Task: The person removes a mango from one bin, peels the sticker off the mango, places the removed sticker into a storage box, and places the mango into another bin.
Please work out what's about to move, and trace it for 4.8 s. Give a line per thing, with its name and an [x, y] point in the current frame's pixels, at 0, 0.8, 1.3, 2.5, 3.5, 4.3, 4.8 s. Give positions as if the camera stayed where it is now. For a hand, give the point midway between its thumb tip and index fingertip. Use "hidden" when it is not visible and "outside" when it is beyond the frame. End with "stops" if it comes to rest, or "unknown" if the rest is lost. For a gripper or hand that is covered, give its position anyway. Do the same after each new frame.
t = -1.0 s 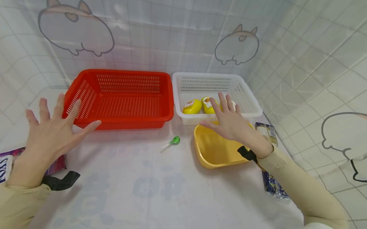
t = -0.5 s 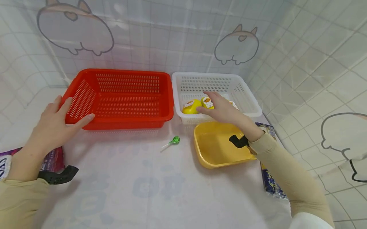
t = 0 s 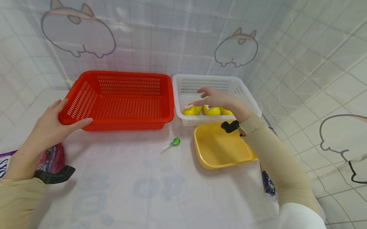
yellow mango: [192, 110] [192, 110] [192, 110] [190, 109] [190, 109] [188, 106] [189, 103]
right hand: [190, 99] [188, 97] [190, 101] [184, 106] [183, 108] [181, 102] [183, 98]

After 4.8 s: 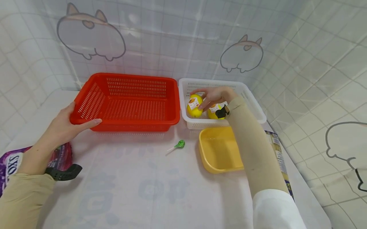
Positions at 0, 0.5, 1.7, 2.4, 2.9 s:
yellow mango: [195, 106] [196, 104] [200, 100] [197, 105] [189, 117]
white fruit sticker: [193, 104] [195, 101] [199, 98] [198, 104] [190, 116]
right hand: [189, 102] [191, 99] [195, 96] [194, 101] [186, 112]

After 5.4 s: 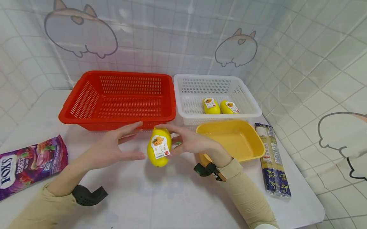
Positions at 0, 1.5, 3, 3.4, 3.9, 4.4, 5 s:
yellow mango: [159, 147] [149, 154] [151, 157] stops
white fruit sticker: [160, 147] [151, 154] [154, 156] stops
left hand: [137, 138] [145, 152] [147, 155] [148, 156] unknown
right hand: [154, 143] [159, 144] [151, 150] stops

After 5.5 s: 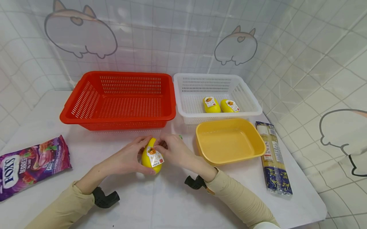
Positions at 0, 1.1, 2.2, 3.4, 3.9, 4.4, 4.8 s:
white fruit sticker: [155, 156] [155, 157] [157, 149] [159, 138] [162, 140] [173, 136] [179, 133]
right hand: [148, 149] [149, 150] [152, 141] [156, 138] [158, 141] [170, 138] [177, 135]

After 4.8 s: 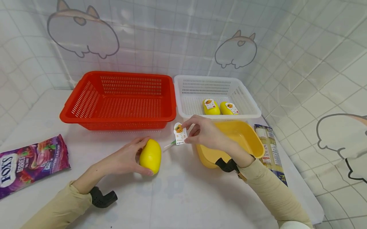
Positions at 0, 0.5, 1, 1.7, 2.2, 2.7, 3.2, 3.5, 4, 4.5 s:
white fruit sticker: [180, 134] [188, 131] [197, 131] [204, 134] [206, 139] [205, 143] stops
right hand: [178, 136] [186, 133] [197, 132] [203, 134] [204, 140] [201, 143] [203, 145] stops

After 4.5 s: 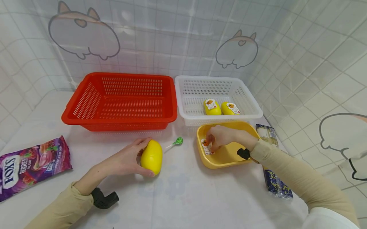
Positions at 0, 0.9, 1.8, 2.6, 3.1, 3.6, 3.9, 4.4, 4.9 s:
right hand: [205, 149] [204, 148] [209, 145] [179, 151] [160, 155] [152, 156] [148, 158] stops

